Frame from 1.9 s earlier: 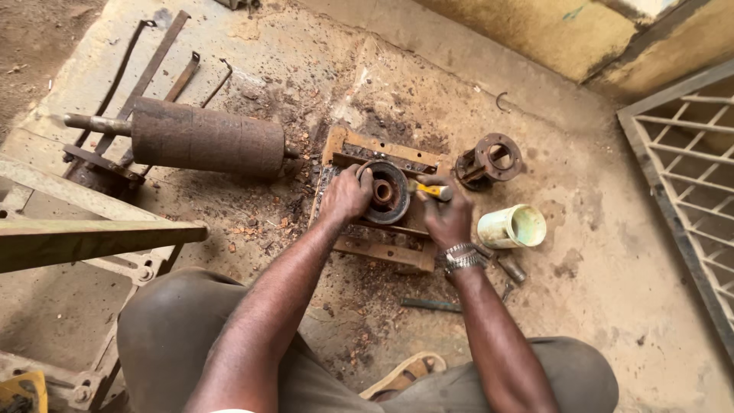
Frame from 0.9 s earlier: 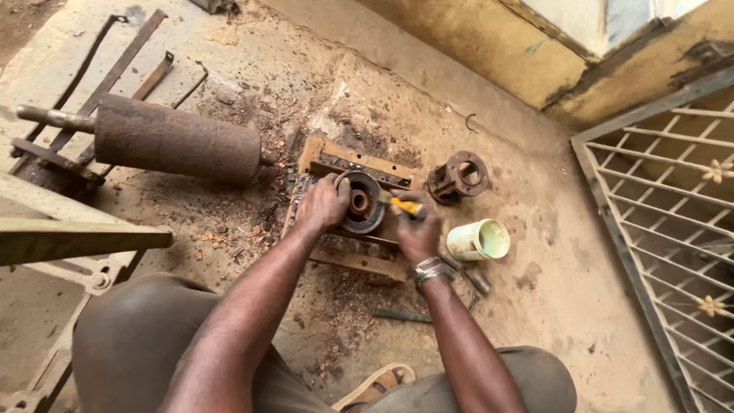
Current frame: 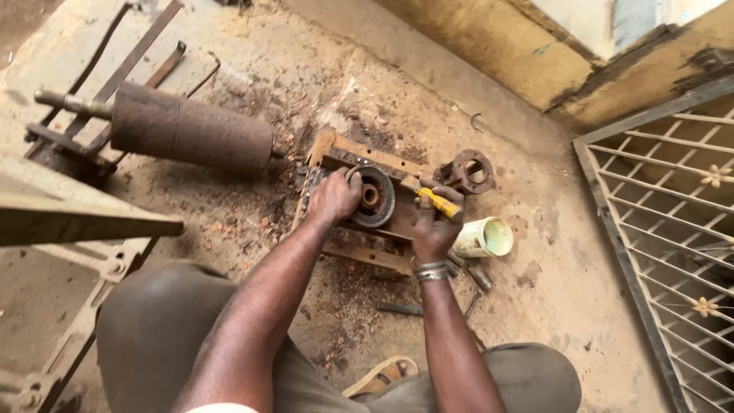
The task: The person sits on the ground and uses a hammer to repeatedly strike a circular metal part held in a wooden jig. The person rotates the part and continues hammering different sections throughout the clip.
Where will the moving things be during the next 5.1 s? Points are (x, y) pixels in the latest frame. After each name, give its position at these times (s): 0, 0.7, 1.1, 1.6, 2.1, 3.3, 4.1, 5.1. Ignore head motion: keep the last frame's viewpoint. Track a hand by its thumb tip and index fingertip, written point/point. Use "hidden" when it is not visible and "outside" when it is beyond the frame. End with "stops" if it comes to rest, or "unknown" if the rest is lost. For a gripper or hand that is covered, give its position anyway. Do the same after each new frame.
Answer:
yellow-handled hand tool: (432, 197) (426, 205) (405, 209) (407, 211) (404, 215) (432, 204) (406, 199) (407, 202)
right hand: (424, 192)/(431, 188) (417, 199)/(419, 195) (400, 206)/(405, 200) (399, 207)/(403, 203) (394, 212)/(397, 207) (425, 197)/(429, 193) (401, 197)/(402, 195) (402, 197)/(406, 196)

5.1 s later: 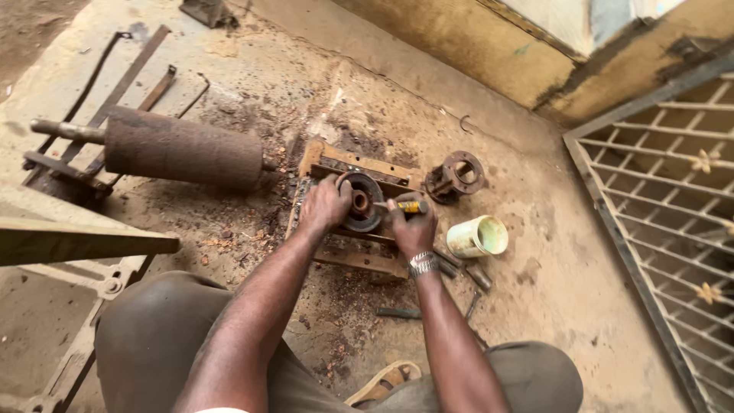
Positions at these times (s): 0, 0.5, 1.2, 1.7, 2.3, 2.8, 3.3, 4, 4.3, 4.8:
yellow-handled hand tool: (401, 206) (400, 208) (413, 219) (413, 219) (397, 215) (396, 219) (394, 220) (391, 224) (388, 221) (382, 219)
right hand: (395, 201)/(400, 201) (393, 203)/(420, 195) (406, 203)/(409, 204) (404, 206)/(407, 206) (388, 212)/(390, 214) (387, 212)/(393, 211) (383, 214)/(390, 215) (380, 215)/(388, 217) (377, 215)/(385, 217) (371, 216)/(382, 234)

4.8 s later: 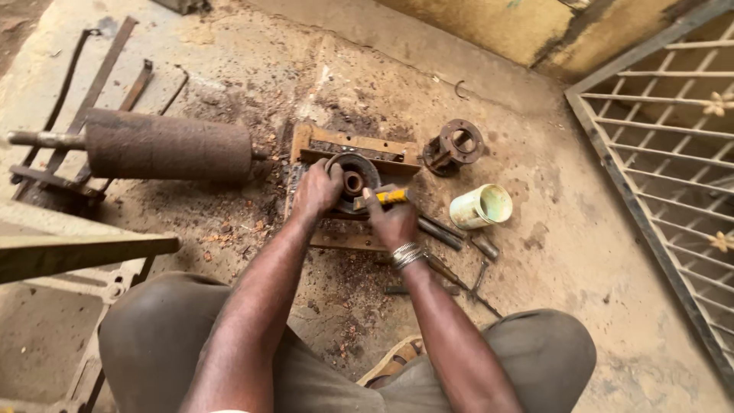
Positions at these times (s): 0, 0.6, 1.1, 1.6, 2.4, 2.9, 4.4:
yellow-handled hand tool: (383, 197) (402, 189) (400, 182) (406, 179) (409, 191) (393, 189) (407, 184)
left hand: (333, 166)/(331, 170) (338, 162)/(323, 156) (336, 162)/(321, 157) (342, 161)/(324, 153) (338, 165)/(327, 161) (333, 165)/(322, 161) (325, 166)/(310, 160)
right hand: (371, 195)/(384, 212) (385, 187)/(399, 184) (384, 177)/(387, 188) (388, 178)/(385, 187) (387, 181)/(386, 180) (374, 190)/(379, 187) (405, 172)/(397, 179)

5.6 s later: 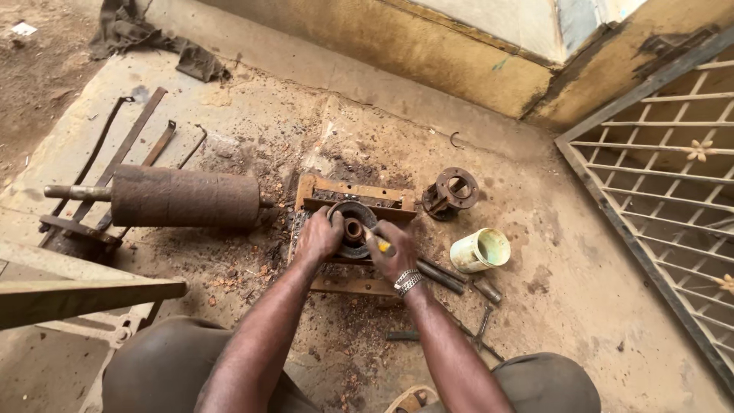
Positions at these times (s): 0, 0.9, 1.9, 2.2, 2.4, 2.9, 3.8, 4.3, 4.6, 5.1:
yellow-handled hand tool: (378, 241) (413, 231) (421, 227) (403, 236) (416, 229) (423, 229) (393, 237) (391, 239) (398, 236) (397, 236)
right hand: (370, 234)/(374, 235) (411, 224)/(409, 226) (422, 218)/(417, 224) (402, 218)/(403, 228) (416, 218)/(413, 225) (423, 218)/(418, 225) (391, 225)/(401, 219) (391, 226)/(390, 237) (398, 224)/(394, 231) (393, 221)/(390, 233)

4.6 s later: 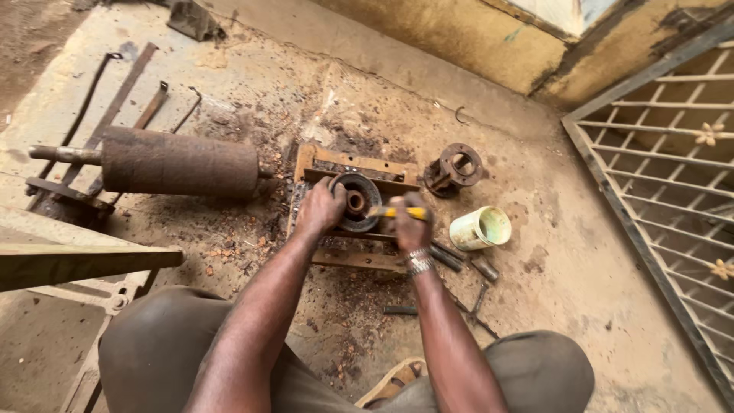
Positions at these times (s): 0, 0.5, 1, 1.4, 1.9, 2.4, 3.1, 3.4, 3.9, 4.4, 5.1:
round dark metal pulley wheel: (354, 202) (354, 203) (351, 202) (349, 203) (338, 200) (326, 194) (315, 188) (322, 191) (339, 197) (335, 201) (361, 204)
yellow-handled hand tool: (398, 212) (397, 211) (394, 209) (410, 201) (431, 247) (450, 239) (450, 254) (436, 248) (438, 251) (430, 249) (402, 203)
left hand: (339, 184)/(331, 182) (337, 186)/(327, 182) (334, 186)/(321, 181) (335, 184)/(319, 177) (330, 179)/(319, 177) (338, 168)/(311, 180) (293, 162)/(297, 182) (308, 182)/(309, 197) (326, 176)/(317, 188) (322, 168)/(304, 179) (344, 186)/(331, 181)
right hand: (399, 200)/(394, 207) (394, 196)/(390, 208) (399, 200)/(407, 200) (417, 189)/(409, 192) (423, 240)/(420, 241) (438, 230)/(436, 230) (434, 246)/(437, 242) (417, 241)/(424, 236) (420, 243)/(425, 242) (417, 241)/(419, 243) (397, 194)/(398, 198)

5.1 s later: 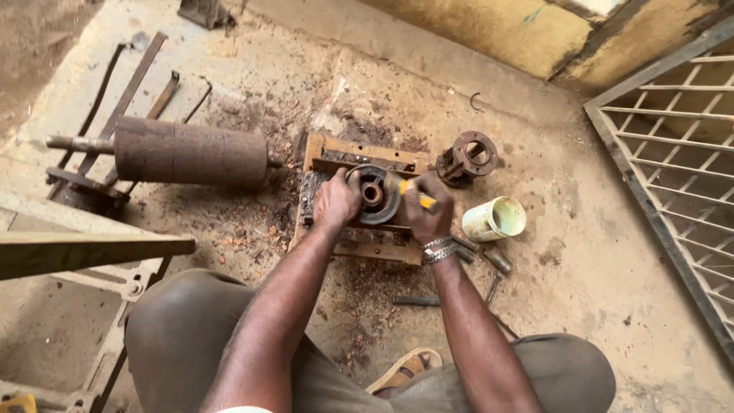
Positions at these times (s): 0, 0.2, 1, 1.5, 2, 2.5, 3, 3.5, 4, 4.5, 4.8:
yellow-handled hand tool: (413, 193) (422, 194) (422, 195) (419, 197) (421, 200) (416, 207) (406, 207) (421, 204) (424, 207) (421, 208) (427, 205)
right hand: (408, 184)/(409, 187) (420, 180)/(422, 192) (420, 181)/(427, 176) (418, 187)/(419, 193) (418, 189)/(420, 197) (418, 194)/(418, 199) (406, 194)/(406, 198) (419, 196)/(421, 194) stops

